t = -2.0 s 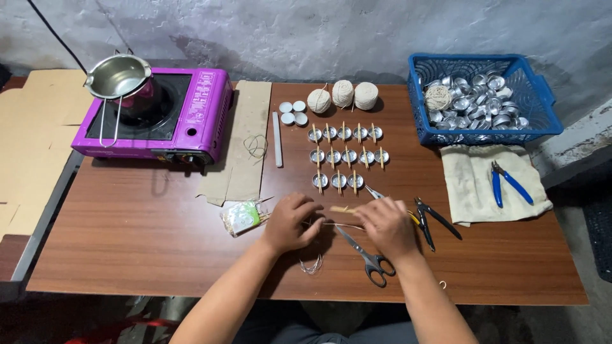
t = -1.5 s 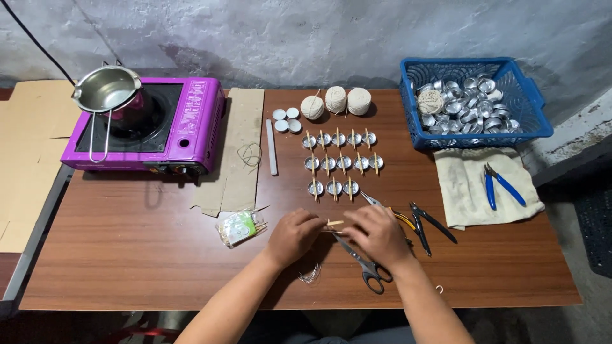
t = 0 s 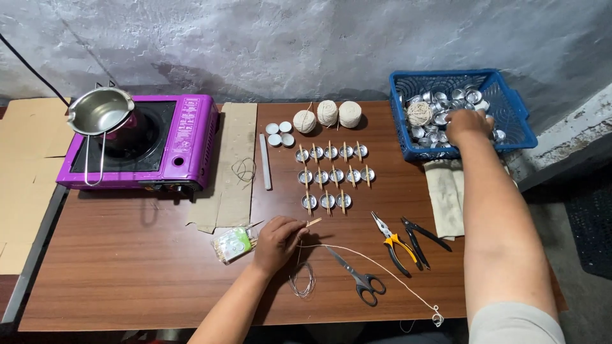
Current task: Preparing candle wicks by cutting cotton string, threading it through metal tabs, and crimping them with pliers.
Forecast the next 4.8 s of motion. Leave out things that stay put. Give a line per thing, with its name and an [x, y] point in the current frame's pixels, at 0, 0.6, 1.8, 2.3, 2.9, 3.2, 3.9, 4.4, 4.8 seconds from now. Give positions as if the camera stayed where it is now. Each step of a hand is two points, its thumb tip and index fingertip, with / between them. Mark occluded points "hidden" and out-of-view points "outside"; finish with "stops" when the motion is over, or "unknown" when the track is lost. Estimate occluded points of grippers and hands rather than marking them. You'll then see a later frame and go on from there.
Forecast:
aluminium tealight cup: hidden hidden [449, 108] [367, 196] [361, 198] stops
right hand: [452, 126]/[446, 123] [443, 128]/[446, 127] [450, 108]/[448, 111] [370, 205]/[369, 195] [360, 212]/[365, 195] [357, 209]/[361, 192] [361, 215]/[358, 195] [355, 215]/[362, 193] [357, 212]/[358, 193]

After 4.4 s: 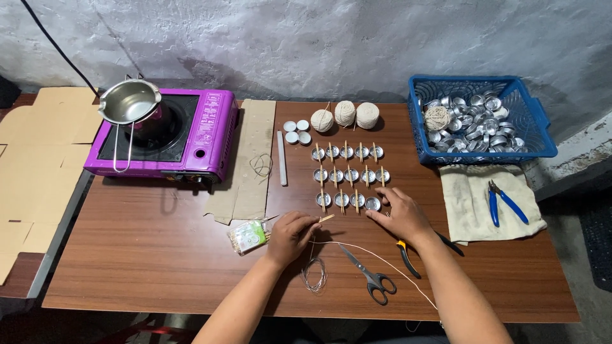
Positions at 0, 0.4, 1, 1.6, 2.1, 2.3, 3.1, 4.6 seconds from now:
wooden stick wick holder: [325, 219] [325, 219] [331, 222] [333, 227] [324, 216] [327, 218] [374, 202] [374, 200]
left hand: [317, 224]/[319, 220] [318, 224]/[318, 220] [323, 229]/[321, 224] [327, 236]/[327, 231] [320, 224]/[323, 220] [322, 227]/[318, 216] [326, 237]/[324, 229] [325, 237]/[323, 231]
right hand: [369, 215]/[376, 193] [370, 212]/[372, 193] [342, 224]/[340, 212] [342, 224]/[338, 224] [332, 233]/[328, 224] [328, 227]/[323, 229] [379, 214]/[377, 221] [371, 214]/[376, 217]

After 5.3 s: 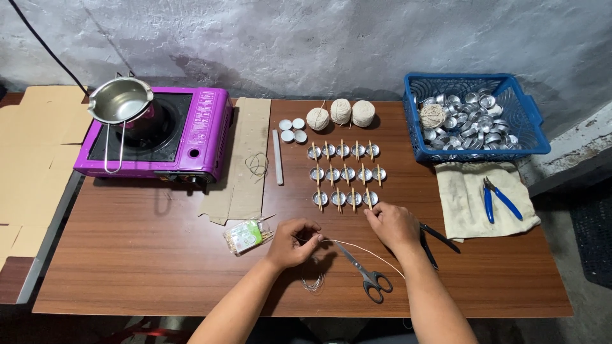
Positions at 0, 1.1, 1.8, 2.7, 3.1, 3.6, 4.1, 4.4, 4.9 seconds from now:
length of white cotton string: [387, 263] [387, 263] [386, 272] [430, 196] [418, 219] stops
pair of wooden toothpicks: hidden hidden [310, 238] [308, 236] [312, 232] [278, 214] [275, 213] [275, 211] [292, 217]
left hand: [322, 237]/[321, 232] [309, 252]/[310, 245] [305, 245]/[299, 250] [304, 240]/[301, 241] [304, 241]/[306, 237] [268, 219]/[272, 216] [263, 216]/[265, 217] [263, 215]/[264, 215] [291, 203]/[294, 203]
right hand: [368, 214]/[372, 215] [368, 229]/[368, 229] [401, 301]/[404, 300] [439, 202]/[439, 202] [371, 227]/[367, 220] [328, 250]/[329, 250] [359, 229]/[359, 231] [377, 240]/[373, 236] [371, 235]/[373, 235]

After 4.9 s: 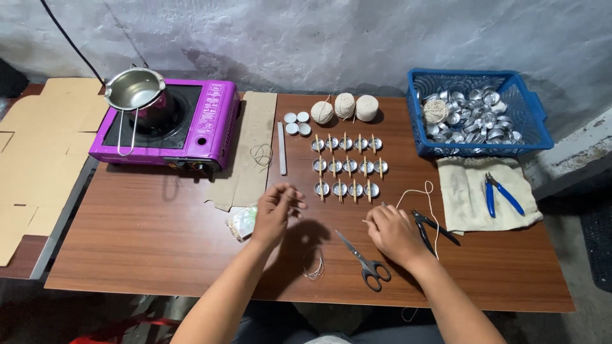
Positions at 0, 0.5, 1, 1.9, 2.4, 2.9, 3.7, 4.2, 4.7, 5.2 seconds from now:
pair of wooden toothpicks: [292, 203] [345, 194] [347, 208] [345, 211] [345, 205] [347, 206] [346, 208] [342, 211] [343, 209] [347, 205]
left hand: [291, 189]/[294, 190] [341, 202]/[343, 189] [340, 214]/[337, 209] [343, 217]/[344, 218] stops
right hand: [369, 224]/[371, 225] [359, 197]/[354, 196] [341, 214]/[341, 208] [345, 209]/[345, 210] [355, 201]/[352, 194] [357, 199]/[354, 195] [352, 202]/[348, 197] [348, 205]/[340, 206] [341, 208]/[338, 201] [346, 208]/[348, 198]

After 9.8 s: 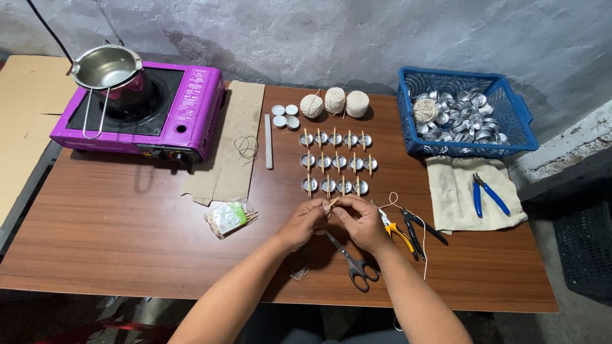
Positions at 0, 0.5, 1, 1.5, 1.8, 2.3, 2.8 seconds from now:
black-handled scissors: [353, 264] [353, 264] [353, 264] [353, 264] [353, 264] [368, 272] [364, 270]
left hand: [330, 207]/[330, 215] [333, 210]/[333, 219] [332, 213]/[331, 220] [331, 211]/[328, 219] [330, 213]/[325, 225] stops
right hand: [332, 209]/[330, 206] [338, 210]/[335, 210] [340, 210]/[334, 210] [352, 202]/[339, 197] [369, 253]/[362, 239] [375, 295]/[376, 281] [365, 284]/[342, 267]

